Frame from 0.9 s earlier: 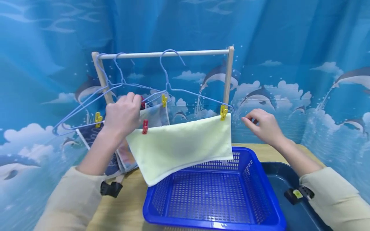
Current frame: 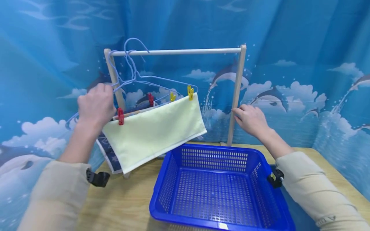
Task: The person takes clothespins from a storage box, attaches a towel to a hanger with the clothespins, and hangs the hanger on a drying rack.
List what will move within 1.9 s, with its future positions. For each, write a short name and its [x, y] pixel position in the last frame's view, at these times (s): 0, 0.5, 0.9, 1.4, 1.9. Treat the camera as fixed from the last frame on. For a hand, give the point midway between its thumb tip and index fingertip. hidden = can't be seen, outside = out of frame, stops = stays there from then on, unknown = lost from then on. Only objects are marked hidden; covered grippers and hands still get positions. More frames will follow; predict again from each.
blue hanger with clipped pale yellow towel: [155, 130] [156, 129] [166, 127] [170, 121] [171, 127]
left hand: [107, 96] [115, 99] [129, 95] [136, 92] [140, 99]

